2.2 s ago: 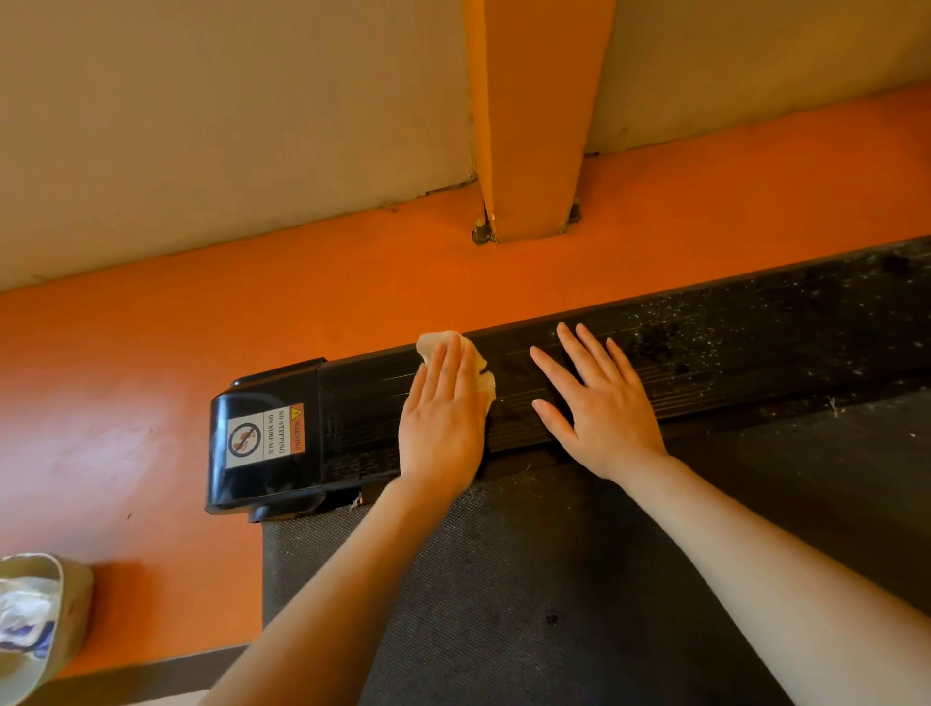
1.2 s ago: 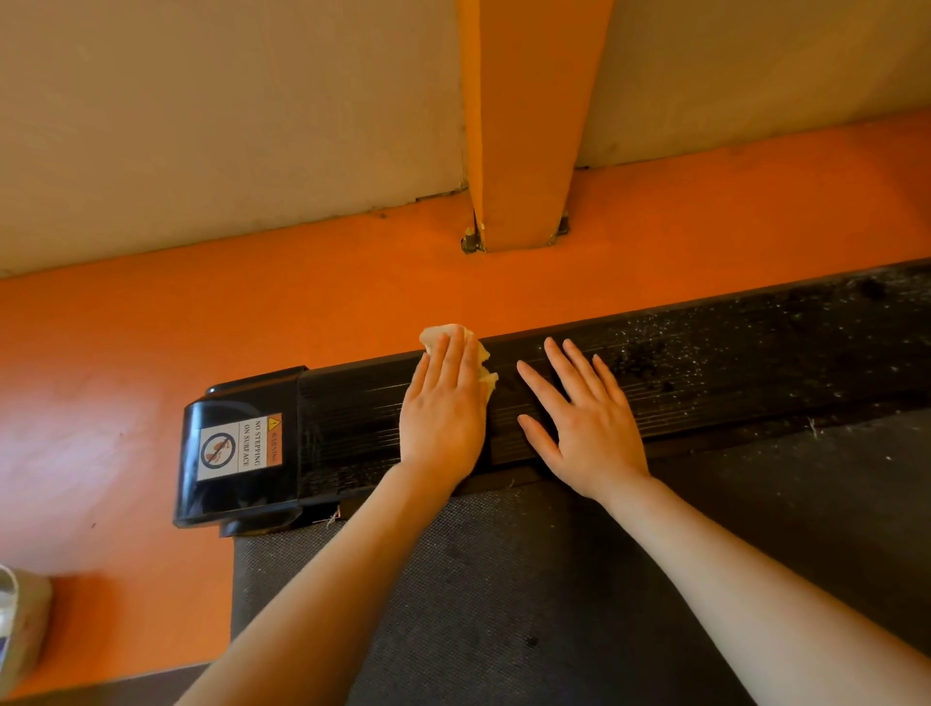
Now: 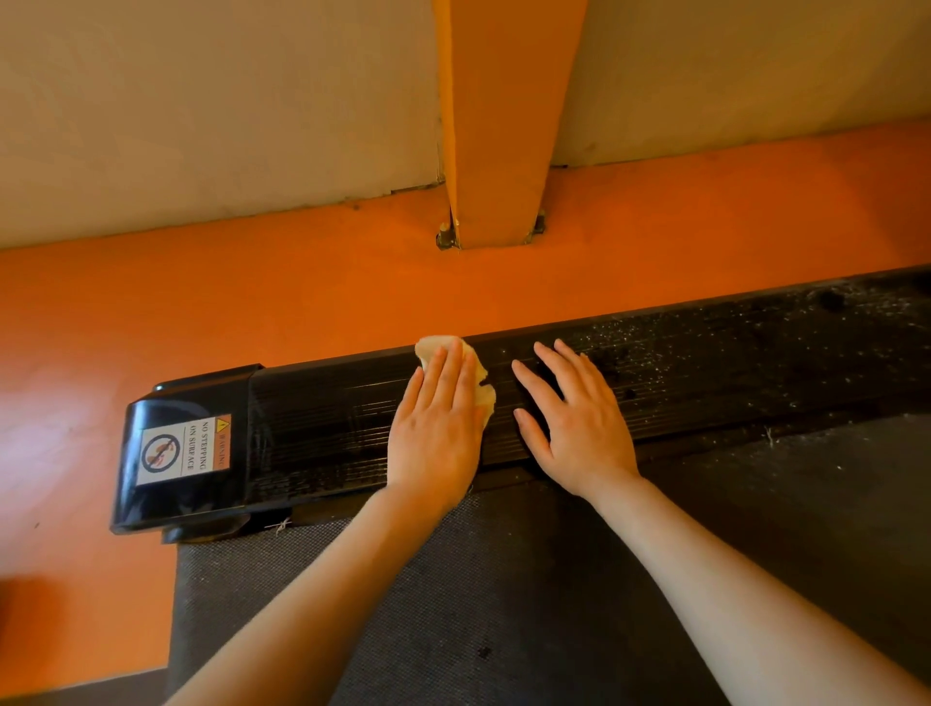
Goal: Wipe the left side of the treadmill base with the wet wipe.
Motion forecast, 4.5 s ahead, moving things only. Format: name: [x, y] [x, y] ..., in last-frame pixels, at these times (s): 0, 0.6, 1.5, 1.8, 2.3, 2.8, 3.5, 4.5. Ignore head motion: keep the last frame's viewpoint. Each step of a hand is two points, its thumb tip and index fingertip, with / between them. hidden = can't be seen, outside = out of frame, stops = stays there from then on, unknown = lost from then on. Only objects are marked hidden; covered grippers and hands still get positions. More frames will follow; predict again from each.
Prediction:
crumpled white wet wipe: [458, 377] [433, 373] [433, 419] [470, 420] [492, 384] [506, 371] [527, 415] [546, 366]
left hand: [480, 403]/[463, 351] [460, 395]/[439, 339] [451, 462]/[446, 398] [488, 459]/[477, 400] [520, 416]/[493, 359] [533, 393]/[509, 338] [553, 458]/[533, 404] [575, 383]/[549, 328]
right hand: [520, 404]/[520, 363] [520, 404]/[520, 362] [522, 403]/[522, 362] [522, 406]/[521, 362] [571, 391]/[574, 350] [573, 392]/[574, 350] [573, 392]/[573, 350] [610, 384]/[603, 346]

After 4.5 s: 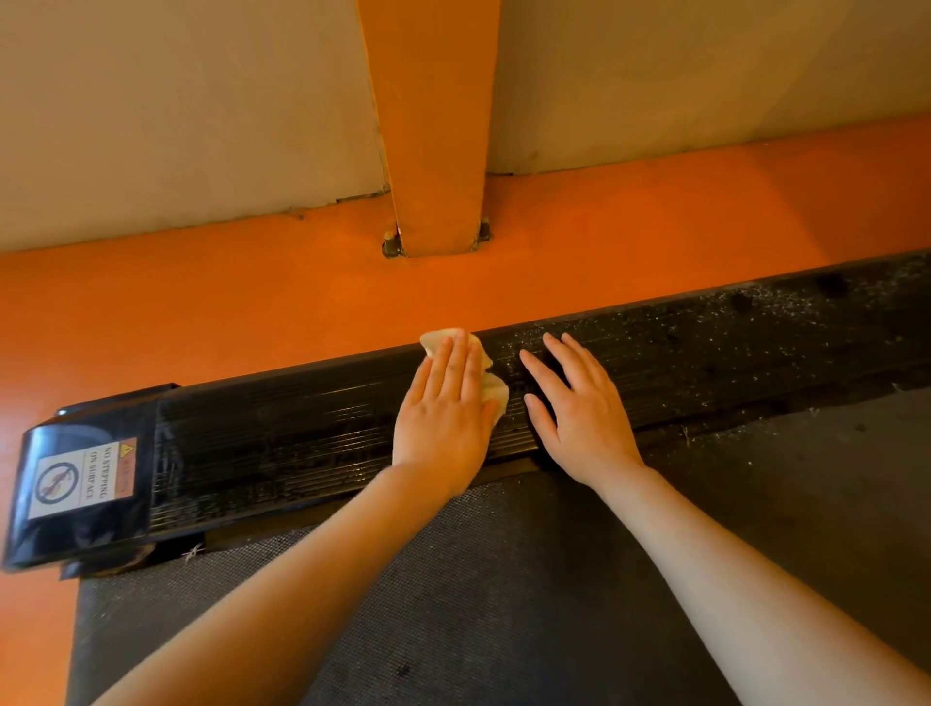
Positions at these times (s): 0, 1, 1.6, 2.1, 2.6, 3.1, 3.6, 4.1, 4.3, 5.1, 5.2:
crumpled white wet wipe: [467, 376] [455, 415] [476, 408] [494, 390] [524, 392] [482, 396] [482, 394] [486, 394] [507, 421] [504, 361] [519, 379]
left hand: [495, 392]/[470, 338] [433, 398]/[430, 344] [467, 392]/[448, 355] [511, 392]/[482, 367] [569, 417]/[534, 380] [496, 440]/[477, 391] [504, 399]/[474, 369] [507, 395]/[472, 367] [528, 420]/[494, 391] [526, 360]/[487, 334] [541, 385]/[504, 355]
right hand: [530, 391]/[527, 353] [481, 383]/[494, 334] [601, 360]/[587, 321] [677, 368]/[643, 327] [685, 370]/[654, 330] [683, 368]/[643, 339] stops

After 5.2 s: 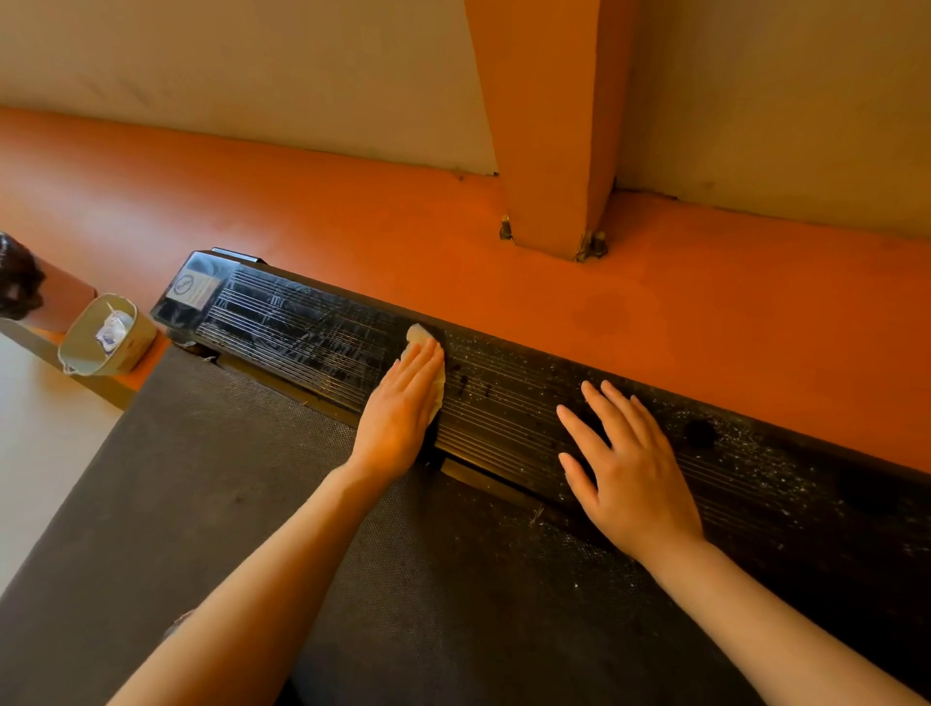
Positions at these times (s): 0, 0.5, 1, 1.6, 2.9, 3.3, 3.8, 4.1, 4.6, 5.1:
crumpled white wet wipe: [425, 371] [434, 370] [447, 359] [457, 368] [465, 420] [484, 391] [502, 371] [482, 423] [489, 436] [510, 414]
left hand: [435, 385]/[433, 347] [443, 382]/[440, 346] [460, 367]/[456, 334] [468, 381]/[467, 347] [472, 446]/[477, 398] [493, 413]/[493, 372] [509, 391]/[512, 344] [488, 457]/[495, 401] [495, 477]/[502, 419] [516, 449]/[522, 395]

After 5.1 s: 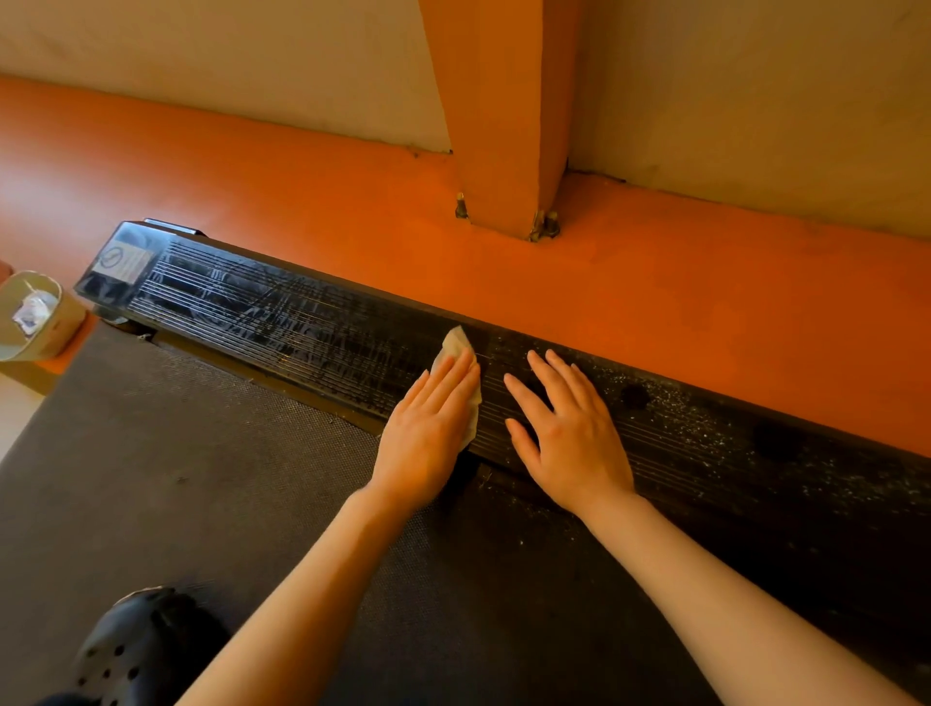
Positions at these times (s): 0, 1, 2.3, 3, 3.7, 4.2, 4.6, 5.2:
crumpled white wet wipe: [460, 384] [503, 357] [462, 348] [519, 377] [390, 381] [528, 384] [524, 425] [527, 431]
left hand: [466, 418]/[472, 366] [512, 377]/[512, 329] [472, 343]/[464, 314] [531, 374]/[526, 333] [399, 407]/[405, 348] [539, 408]/[538, 347] [536, 458]/[534, 396] [533, 460]/[533, 400]
right hand: [514, 416]/[514, 375] [571, 431]/[579, 386] [569, 430]/[579, 385] [570, 430]/[578, 385] [570, 429]/[578, 384] [571, 430]/[579, 384] [627, 448]/[644, 406] [631, 451]/[647, 408]

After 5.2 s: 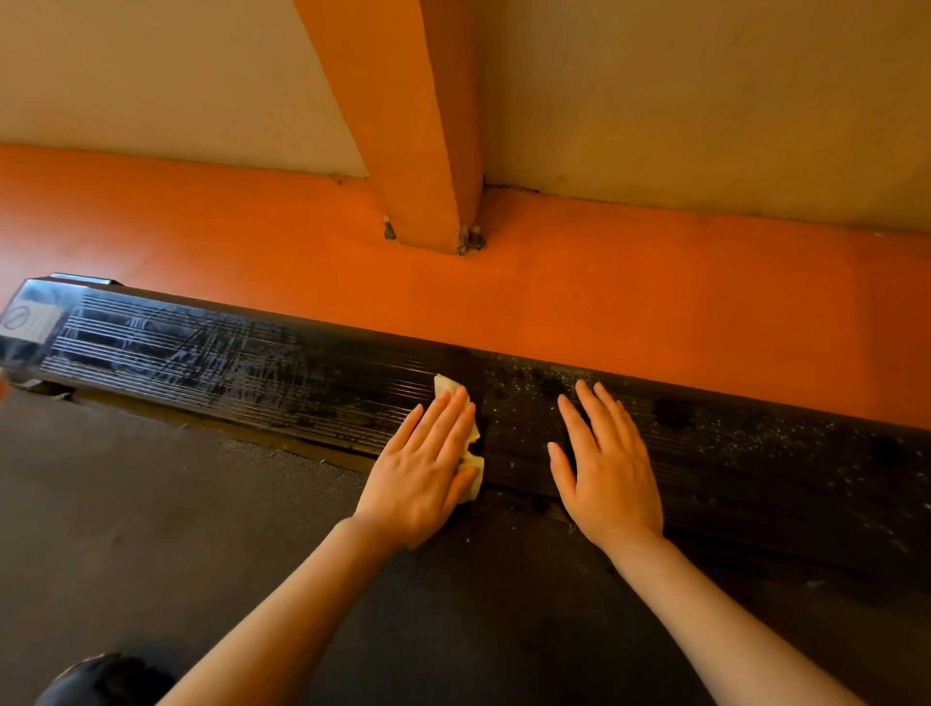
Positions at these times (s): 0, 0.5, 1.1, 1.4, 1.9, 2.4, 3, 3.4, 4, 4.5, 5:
crumpled white wet wipe: [461, 435] [476, 439] [488, 438] [508, 407] [514, 400] [467, 391] [457, 389] [513, 409] [553, 449] [547, 457] [563, 446]
left hand: [470, 461]/[464, 405] [488, 463]/[482, 409] [500, 458]/[495, 403] [516, 420]/[507, 369] [526, 409]/[516, 355] [482, 395]/[465, 340] [473, 381]/[463, 344] [524, 406]/[530, 351] [562, 477]/[562, 411] [561, 482]/[547, 423] [578, 467]/[563, 406]
right hand: [554, 439]/[567, 398] [555, 438]/[567, 397] [555, 438]/[567, 397] [555, 438]/[567, 397] [554, 439]/[567, 397] [606, 434]/[618, 397] [607, 436]/[619, 396] [607, 436]/[619, 396] [607, 436]/[619, 395] [630, 441]/[645, 403] [667, 452]/[688, 414]

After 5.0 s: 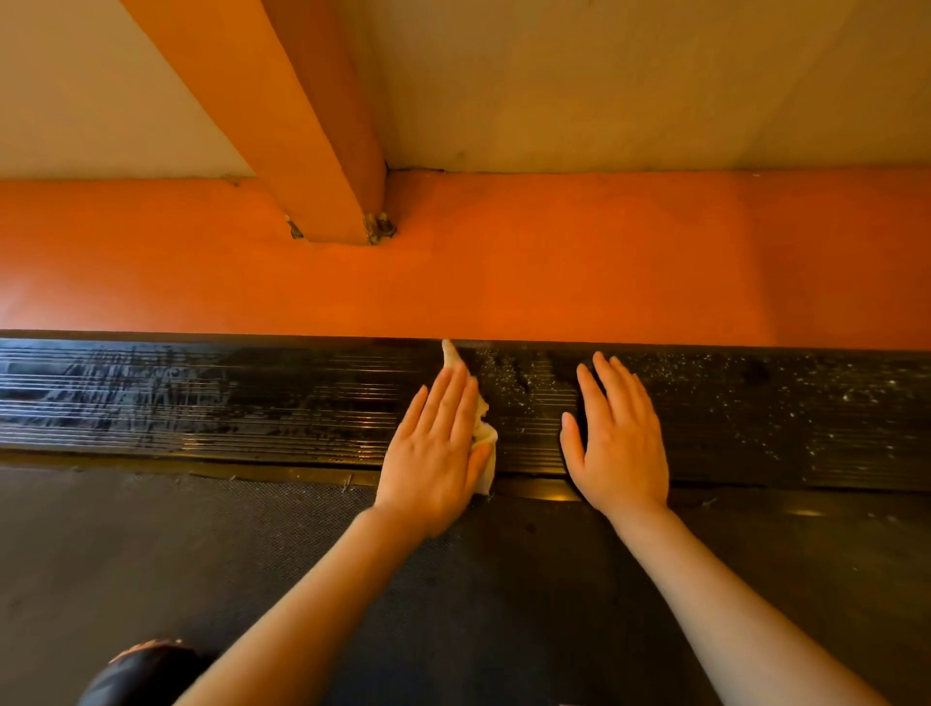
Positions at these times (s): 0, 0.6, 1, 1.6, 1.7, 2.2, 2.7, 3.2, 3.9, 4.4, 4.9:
crumpled white wet wipe: [471, 419] [484, 433] [502, 409] [509, 425] [509, 430] [513, 426] [533, 423] [553, 409] [498, 406] [504, 415] [506, 389]
left hand: [486, 437]/[468, 381] [499, 456]/[484, 402] [517, 424]/[500, 368] [522, 448]/[507, 393] [522, 453]/[507, 397] [527, 450]/[514, 395] [547, 445]/[530, 390] [569, 428]/[550, 368] [513, 419]/[494, 366] [516, 437]/[497, 382] [522, 380]/[505, 338]
right hand: [567, 407]/[586, 368] [568, 409]/[585, 369] [567, 409]/[585, 369] [567, 410]/[585, 370] [567, 409]/[585, 369] [568, 410]/[584, 369] [619, 411]/[634, 376] stops

